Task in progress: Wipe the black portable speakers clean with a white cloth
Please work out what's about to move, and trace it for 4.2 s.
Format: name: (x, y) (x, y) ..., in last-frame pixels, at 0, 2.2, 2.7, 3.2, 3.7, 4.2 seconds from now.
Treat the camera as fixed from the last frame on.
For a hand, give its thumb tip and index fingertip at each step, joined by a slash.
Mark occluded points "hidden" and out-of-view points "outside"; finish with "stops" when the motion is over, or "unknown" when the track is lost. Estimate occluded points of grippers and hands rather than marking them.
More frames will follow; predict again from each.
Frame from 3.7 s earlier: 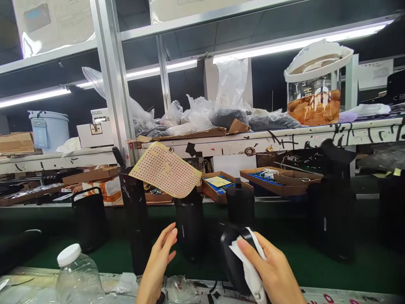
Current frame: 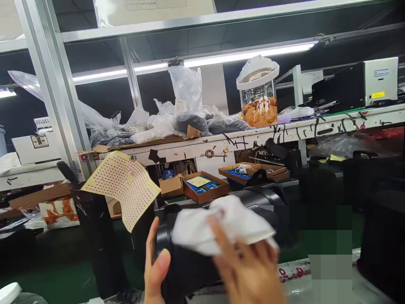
black portable speaker: (218, 245) hidden outside outside outside outside
white cloth: (221, 224) (215, 303) (294, 279) (290, 275) outside outside
right hand: (220, 248)/(210, 224) outside (291, 259)/(286, 275) (290, 263)/(284, 276) outside outside

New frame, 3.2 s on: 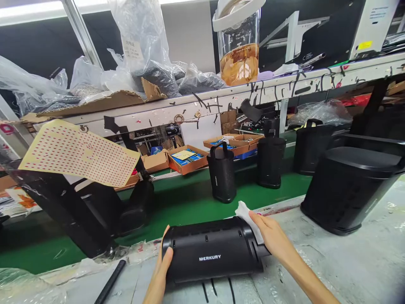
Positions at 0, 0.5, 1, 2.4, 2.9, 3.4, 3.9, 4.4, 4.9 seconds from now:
black portable speaker: (212, 251) (217, 267) (215, 267) (217, 269) (221, 273) (212, 273) (213, 274) (222, 272) (221, 271)
white cloth: (249, 220) (213, 253) (277, 254) hidden (179, 233) (237, 264) (227, 261) (257, 248) (257, 244)
left hand: (164, 241)/(169, 225) (176, 286)/(168, 235) (174, 292)/(167, 235) outside/(169, 240) outside/(170, 243) outside/(167, 237) outside/(168, 239) (222, 288)/(210, 227) (228, 286)/(218, 228)
right hand: (250, 211)/(245, 221) (220, 280)/(209, 259) (284, 251)/(278, 238) unknown

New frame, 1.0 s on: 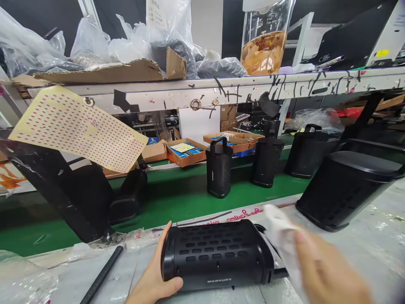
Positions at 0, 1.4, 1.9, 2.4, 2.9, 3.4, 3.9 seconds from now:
black portable speaker: (218, 255) (221, 257) (223, 261) (217, 261) (217, 262) (228, 260) (226, 259)
white cloth: (285, 245) hidden (185, 221) (250, 253) (233, 250) (263, 239) (263, 235)
left hand: (180, 277)/(169, 224) (179, 293)/(171, 228) (181, 291)/(171, 231) (180, 297)/(169, 226) (180, 295)/(170, 227) (228, 275)/(216, 217) (233, 273)/(222, 219)

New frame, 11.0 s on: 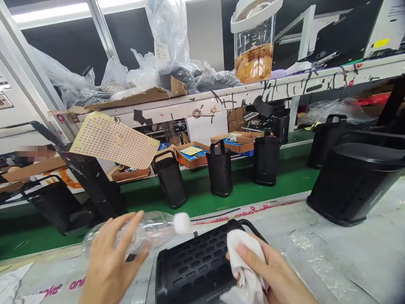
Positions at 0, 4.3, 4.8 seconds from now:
black portable speaker: (202, 266) hidden (218, 274)
white cloth: (246, 270) (294, 286) (286, 271)
clear plastic bottle with white cap: (136, 235) (41, 258) (41, 258)
right hand: (236, 238)/(229, 237) (298, 275)/(286, 258) (283, 262)/(271, 253)

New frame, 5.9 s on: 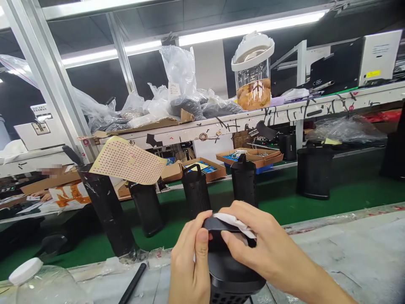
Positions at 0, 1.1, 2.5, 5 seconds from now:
black portable speaker: (231, 270) (234, 258) (264, 246) (234, 272)
white cloth: (235, 223) (238, 213) (291, 211) (293, 248)
left hand: (203, 228)/(212, 213) (206, 215)/(214, 205) (186, 224)/(183, 203) (179, 236)/(186, 232)
right hand: (225, 230)/(217, 230) (228, 219)/(221, 218) (263, 220)/(279, 231) (278, 234)/(273, 240)

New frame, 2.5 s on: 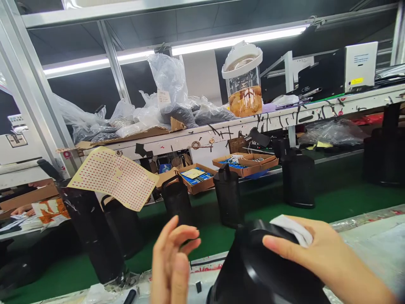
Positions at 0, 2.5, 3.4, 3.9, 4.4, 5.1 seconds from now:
black portable speaker: (266, 272) (234, 300) (231, 302) outside (232, 299) outside
white cloth: (292, 229) (296, 267) (251, 297) (265, 251) (291, 272) (264, 280)
left hand: (174, 253)/(172, 224) (171, 258)/(181, 250) (174, 277)/(182, 265) (175, 280)/(180, 262) (163, 283)/(174, 261) (175, 291)/(182, 281)
right hand: (262, 240)/(281, 251) (279, 250)/(275, 257) outside/(241, 294) (271, 257)/(263, 249) (291, 267)/(289, 270) outside/(231, 285)

